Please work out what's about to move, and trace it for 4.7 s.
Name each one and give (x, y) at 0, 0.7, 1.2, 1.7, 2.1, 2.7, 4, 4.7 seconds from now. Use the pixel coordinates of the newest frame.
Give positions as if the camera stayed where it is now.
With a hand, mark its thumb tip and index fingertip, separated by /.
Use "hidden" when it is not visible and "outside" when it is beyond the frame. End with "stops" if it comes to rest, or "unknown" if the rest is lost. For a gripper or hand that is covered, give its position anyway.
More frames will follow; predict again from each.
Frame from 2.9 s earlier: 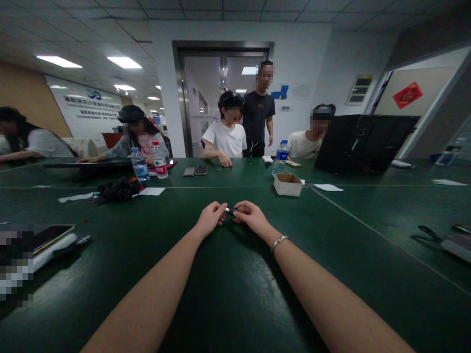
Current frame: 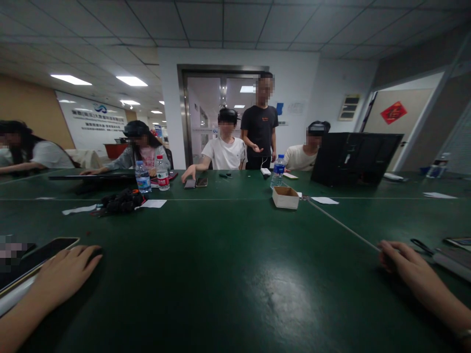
small silver attachment head: hidden (93, 255) (98, 256) (98, 255) (98, 255) (98, 255) hidden (227, 219)
left hand: (93, 261)/(98, 252) (94, 255)/(103, 251) (101, 257)/(108, 253) (99, 256)/(108, 252) (100, 256)/(108, 253) (99, 257)/(107, 253) (220, 210)/(221, 209) (230, 217)/(224, 214)
right hand: (378, 239)/(380, 249) (380, 236)/(375, 251) (381, 242)/(373, 250) (366, 242)/(369, 245) (374, 237)/(375, 240) (374, 243)/(377, 243) (226, 228)/(225, 222) (233, 226)/(233, 222)

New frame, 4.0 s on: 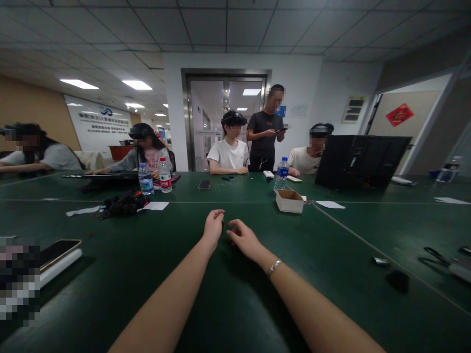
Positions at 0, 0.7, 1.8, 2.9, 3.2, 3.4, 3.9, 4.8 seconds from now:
left hand: (223, 213)/(224, 212) (233, 221)/(227, 218) (237, 221)/(234, 219) (234, 218)/(233, 217) (234, 218)/(232, 217) (234, 219)/(233, 217) (235, 220)/(234, 218) (231, 216)/(229, 214)
right hand: (229, 232)/(228, 226) (237, 231)/(236, 226) (236, 228)/(234, 227) (345, 244)/(335, 244) (364, 250)/(352, 247) (371, 255)/(360, 251) (312, 236)/(308, 233) (230, 224)/(231, 219)

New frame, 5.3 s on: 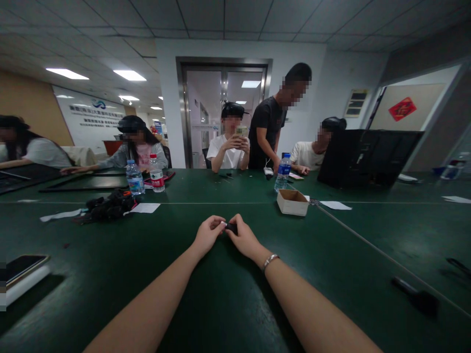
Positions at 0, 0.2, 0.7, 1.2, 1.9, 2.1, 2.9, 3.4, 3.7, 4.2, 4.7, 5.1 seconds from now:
left hand: (228, 224)/(225, 223) (227, 225)/(225, 223) (226, 225)/(225, 221) (224, 220)/(221, 223) (217, 217)/(215, 235) (219, 219)/(217, 233) (223, 222)/(221, 218) (223, 223)/(224, 220) (224, 223)/(223, 223) (224, 221)/(225, 222) (227, 222)/(228, 222) (228, 224)/(228, 222)
right hand: (228, 231)/(230, 226) (228, 231)/(229, 226) (227, 224)/(225, 227) (227, 230)/(224, 223) (227, 232)/(219, 225) (226, 232)/(221, 227) (227, 229)/(225, 225) (229, 227)/(229, 223) stops

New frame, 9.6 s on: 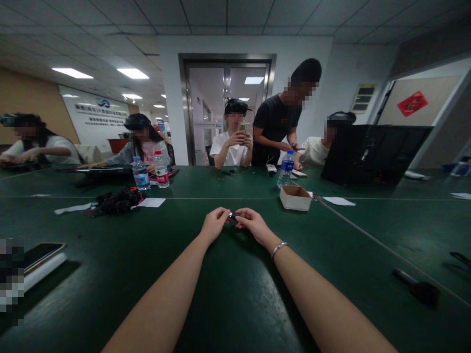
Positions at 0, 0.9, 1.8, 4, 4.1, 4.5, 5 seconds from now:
black cylindrical device body: (235, 216) (236, 213) (236, 213) (233, 233) (233, 232) (236, 233) (241, 232)
small silver and black attachment head: (401, 276) (401, 276) (401, 276) hidden hidden hidden (237, 234)
small silver attachment head: (230, 214) (230, 212) hidden hidden hidden (104, 246) (104, 246)
left hand: (229, 211)/(231, 215) (231, 213)/(232, 212) (226, 207)/(234, 207) (78, 258)/(83, 261) unknown
right hand: (235, 217)/(236, 213) (235, 218)/(237, 213) (230, 218)/(236, 210) (227, 235)/(230, 234) (227, 236)/(230, 234) (234, 216)/(233, 222) (243, 242)/(241, 229)

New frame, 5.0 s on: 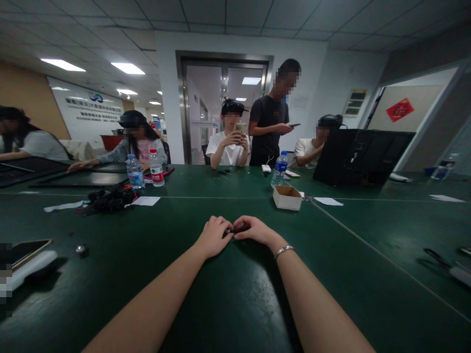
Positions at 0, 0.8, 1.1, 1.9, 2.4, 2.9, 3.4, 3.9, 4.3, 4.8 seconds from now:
small silver and black attachment head: (229, 231) (224, 226) (223, 221) stops
left hand: (233, 235)/(233, 231) (223, 218)/(226, 219) (225, 218)/(225, 218) (224, 219)/(225, 218) (224, 219)/(224, 221) (224, 217)/(222, 224) (223, 218)/(223, 221) (225, 221)/(223, 215) (223, 219)/(224, 221) (224, 222)/(224, 222)
right hand: (235, 239)/(233, 228) (229, 230)/(231, 222) (226, 229)/(226, 223) (227, 227)/(226, 222) stops

